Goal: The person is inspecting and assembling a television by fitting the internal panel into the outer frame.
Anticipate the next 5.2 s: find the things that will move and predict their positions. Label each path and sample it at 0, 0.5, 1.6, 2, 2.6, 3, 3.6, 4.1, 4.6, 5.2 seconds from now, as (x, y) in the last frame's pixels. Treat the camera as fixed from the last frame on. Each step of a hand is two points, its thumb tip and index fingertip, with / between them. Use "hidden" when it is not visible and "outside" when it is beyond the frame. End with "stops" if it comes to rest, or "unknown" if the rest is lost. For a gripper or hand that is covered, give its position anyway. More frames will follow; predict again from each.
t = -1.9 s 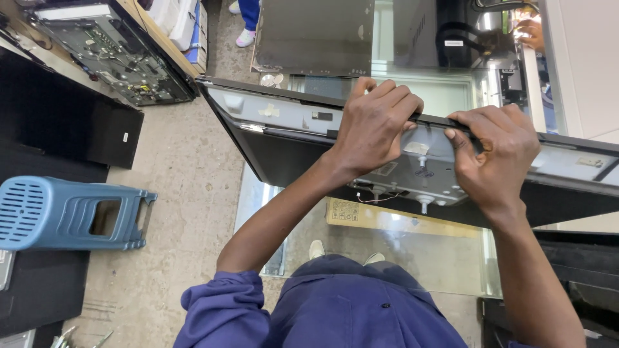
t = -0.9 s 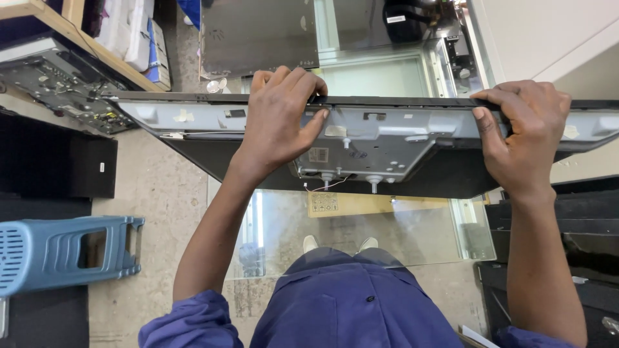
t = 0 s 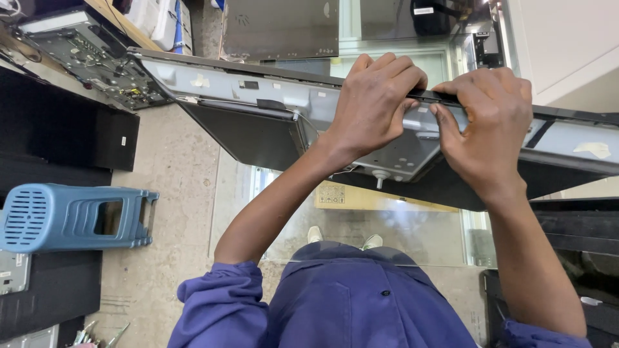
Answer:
black flat-screen television: (366, 137) (367, 135) (380, 127) (379, 127) (395, 133) (406, 134) (414, 133) (396, 131) (397, 130) (390, 131)
left hand: (413, 100)/(414, 93) (412, 99)/(415, 92) (439, 108)/(454, 99) (506, 144)/(517, 115) (546, 138)/(567, 136) (545, 142)/(564, 134) (562, 139)/(577, 133) (584, 148)/(584, 131) (569, 141)/(579, 137) (573, 148)/(581, 127)
right hand: (429, 98)/(436, 89) (431, 97)/(437, 90) (564, 131)/(600, 106) (586, 143)/(598, 138) (602, 149)/(601, 139) outside outside outside (616, 161)/outside (592, 153)/(611, 139)

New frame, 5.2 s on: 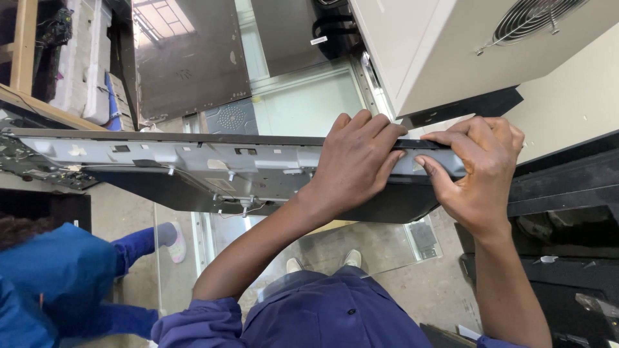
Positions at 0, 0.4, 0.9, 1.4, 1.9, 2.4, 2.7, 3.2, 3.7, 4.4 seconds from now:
black flat-screen television: (247, 174) (249, 174) (246, 180) (235, 189) (224, 193) (213, 201) (213, 203) (193, 210) stops
left hand: (402, 151)/(401, 132) (318, 146)/(320, 136) (315, 151)/(316, 145) (253, 157)/(250, 150) (252, 156)/(251, 153) (187, 162)/(175, 150) (181, 162)/(176, 155) (171, 169)/(169, 164) (175, 166)/(169, 163) (130, 164)/(118, 157)
right hand: (415, 153)/(423, 138) (418, 154)/(432, 138) (354, 170)/(363, 133) (322, 162)/(335, 148) (272, 167)/(271, 146) (265, 162)/(275, 151) (270, 165)/(276, 153) (192, 174)/(194, 157) (184, 169)/(191, 164) (196, 168)/(196, 156)

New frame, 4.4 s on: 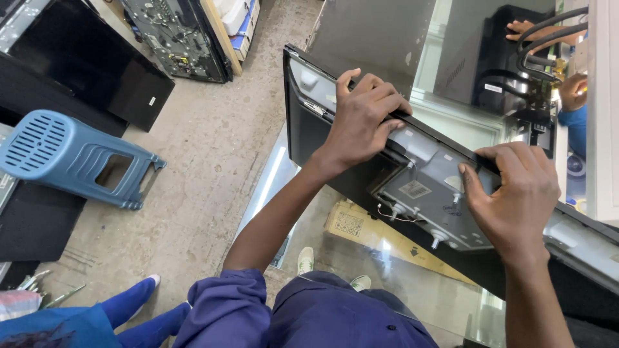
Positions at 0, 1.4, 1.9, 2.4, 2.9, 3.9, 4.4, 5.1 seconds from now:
black flat-screen television: (437, 198) (425, 205) (418, 204) (415, 203) (404, 200) (394, 192) (407, 193) (432, 204)
left hand: (402, 122)/(407, 113) (343, 101)/(352, 97) (342, 103)/(352, 99) (320, 94)/(321, 85) (276, 75)/(290, 63) (268, 71)/(281, 71) (342, 117)/(348, 103) (360, 128)/(370, 113)
right hand: (463, 164)/(479, 156) (356, 115)/(364, 114) (356, 116)/(366, 119) (359, 119)/(366, 118) (360, 119)/(366, 113) (351, 126)/(368, 116) (360, 128)/(377, 133) (470, 198)/(497, 191)

